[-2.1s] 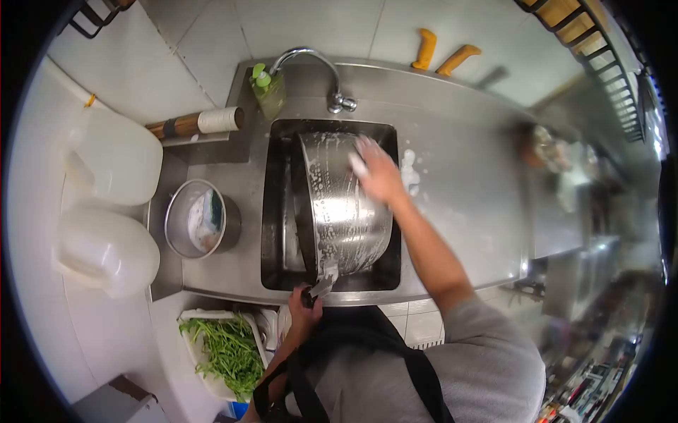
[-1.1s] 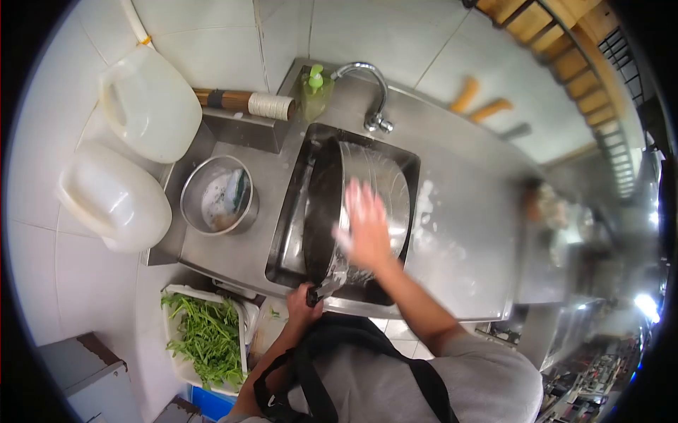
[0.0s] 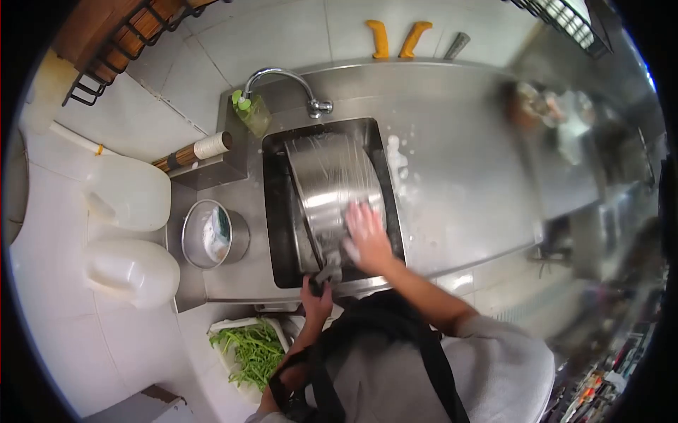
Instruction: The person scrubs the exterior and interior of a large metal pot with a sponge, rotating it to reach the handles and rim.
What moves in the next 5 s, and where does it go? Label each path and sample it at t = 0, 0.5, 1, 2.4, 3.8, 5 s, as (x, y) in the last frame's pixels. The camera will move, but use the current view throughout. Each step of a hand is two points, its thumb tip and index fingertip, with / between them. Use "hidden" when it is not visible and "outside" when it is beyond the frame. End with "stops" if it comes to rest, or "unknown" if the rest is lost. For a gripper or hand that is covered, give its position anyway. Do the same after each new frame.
large stainless steel pot: (334, 201) (368, 192) (367, 191) (363, 182) (369, 193) (361, 195)
dark scouring sponge: (360, 214) (375, 228) (394, 217) (367, 177) (383, 144) (399, 192)
left hand: (327, 281)/(321, 276) (347, 180)/(339, 174) (346, 165)/(334, 160) (339, 160)/(316, 154) (337, 137)/(329, 132) (345, 133)/(340, 129)
right hand: (344, 240)/(347, 209) (357, 243)/(364, 215) (379, 231)/(390, 206) (386, 193)/(367, 177) (378, 151)/(385, 131) (382, 202)/(406, 180)

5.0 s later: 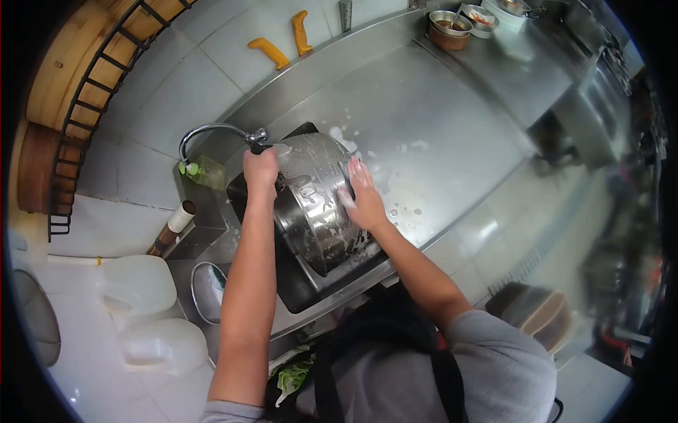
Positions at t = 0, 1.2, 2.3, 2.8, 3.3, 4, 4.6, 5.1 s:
dark scouring sponge: (351, 178) (339, 202) (336, 223) (348, 208) (307, 174) (306, 168) (299, 165) (326, 184)
left hand: (271, 152)/(267, 151) (269, 148)/(265, 147) (271, 148)/(267, 146) (269, 147)/(264, 146) (264, 149)/(258, 150) (257, 147)/(247, 151) (257, 146)/(245, 150) (260, 146)/(251, 148)
right hand: (339, 195)/(353, 163) (326, 234)/(328, 202) (325, 238)/(324, 214) (350, 216)/(343, 203) (291, 186)/(307, 168) (289, 182)/(304, 162) (289, 179)/(300, 157) (336, 185)/(317, 179)

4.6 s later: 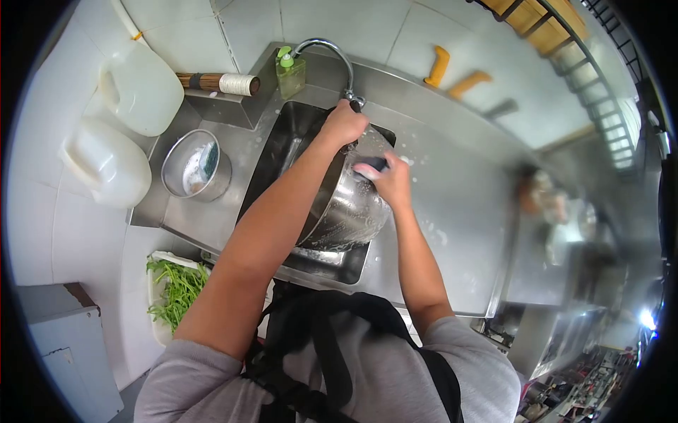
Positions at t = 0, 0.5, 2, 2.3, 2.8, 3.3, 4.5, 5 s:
dark scouring sponge: (371, 165) (368, 196) (363, 197) (363, 196) (364, 199) (385, 203) (381, 189) (368, 163)
left hand: (362, 117)/(346, 105) (363, 119)/(352, 109) (361, 145)/(350, 128) (360, 149)/(353, 137) (358, 152)/(353, 140) (358, 157)/(354, 142) (358, 156)/(351, 141) (353, 164)/(342, 148)
right hand: (355, 166)/(376, 160) (373, 204)/(368, 187) (358, 189)/(356, 183) (358, 187)/(359, 191) (361, 193)/(356, 188) (386, 202)/(383, 194) (382, 199)/(383, 183) (361, 162)/(376, 156)

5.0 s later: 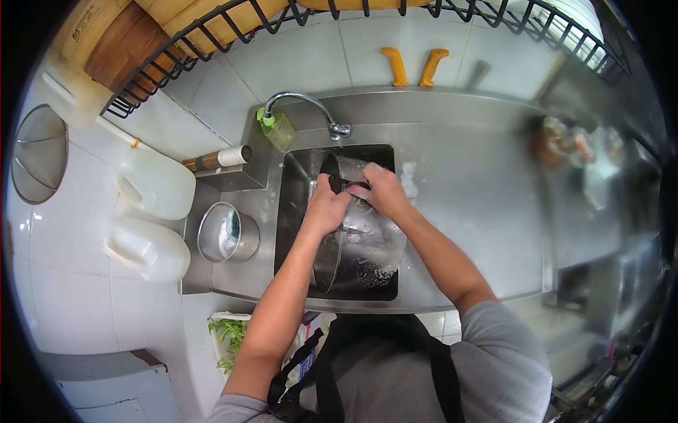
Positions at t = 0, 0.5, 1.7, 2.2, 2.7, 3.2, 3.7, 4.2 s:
large stainless steel pot: (358, 225) (357, 225) (362, 229) (350, 217) (343, 221) (349, 222) (340, 223) (335, 220)
dark scouring sponge: (360, 186) (386, 180) (383, 187) (372, 220) (390, 239) (343, 258) (345, 211) (346, 174)
left hand: (343, 192)/(332, 181) (345, 189)/(332, 182) (343, 187)/(331, 183) (330, 268)/(324, 255) (328, 268)/(320, 253) (333, 265)/(327, 253) (331, 275)/(323, 260) (320, 276)/(313, 264)
right hand: (353, 187)/(365, 176) (381, 179)/(389, 174) (388, 202)/(382, 187) (375, 210)/(382, 206) (376, 240)/(386, 228) (347, 266)/(334, 254) (333, 221)/(321, 201) (341, 189)/(342, 162)

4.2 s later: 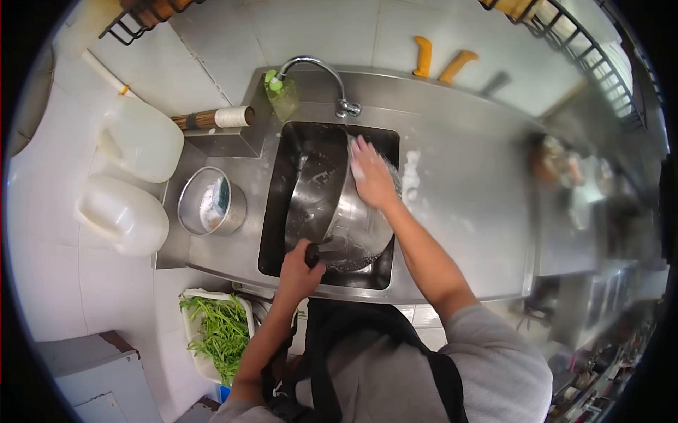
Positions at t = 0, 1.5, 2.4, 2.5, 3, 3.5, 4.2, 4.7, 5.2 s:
large stainless steel pot: (342, 201) (335, 198) (327, 206) (327, 203) (320, 200) (334, 201) (317, 200) (317, 200) (336, 200)
dark scouring sponge: (358, 153) hidden (294, 139) hidden hidden hidden (328, 227) hidden hidden
left hand: (321, 260)/(313, 246) (290, 254)/(285, 249) (302, 284)/(293, 273) stops
right hand: (351, 168)/(355, 141) (327, 181)/(337, 156) (285, 133)/(298, 131) (285, 177)/(296, 150) (295, 187)/(303, 157) (336, 163)/(346, 143) (320, 252)/(314, 223) (311, 186)/(307, 160) (335, 179)/(333, 152)

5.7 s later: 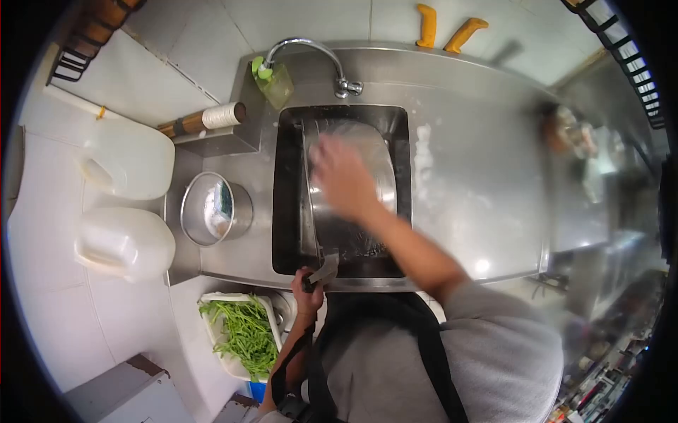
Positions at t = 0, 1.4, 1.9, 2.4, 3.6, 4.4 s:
large stainless steel pot: (347, 192) (346, 193) (356, 192) (371, 210) (325, 234) (314, 240)
dark scouring sponge: hidden (496, 256) (509, 262) (511, 236) (284, 209) (209, 220)
left hand: (317, 275)/(313, 270) (307, 128)/(320, 143) (320, 135)/(318, 144) (290, 204)/(310, 197) (322, 257)/(321, 261) (324, 265)/(326, 264)
right hand: (324, 173)/(320, 147) (508, 256)/(504, 246) (520, 268)/(517, 258) (524, 242)/(519, 229) (281, 199)/(271, 188) (208, 216)/(204, 211)

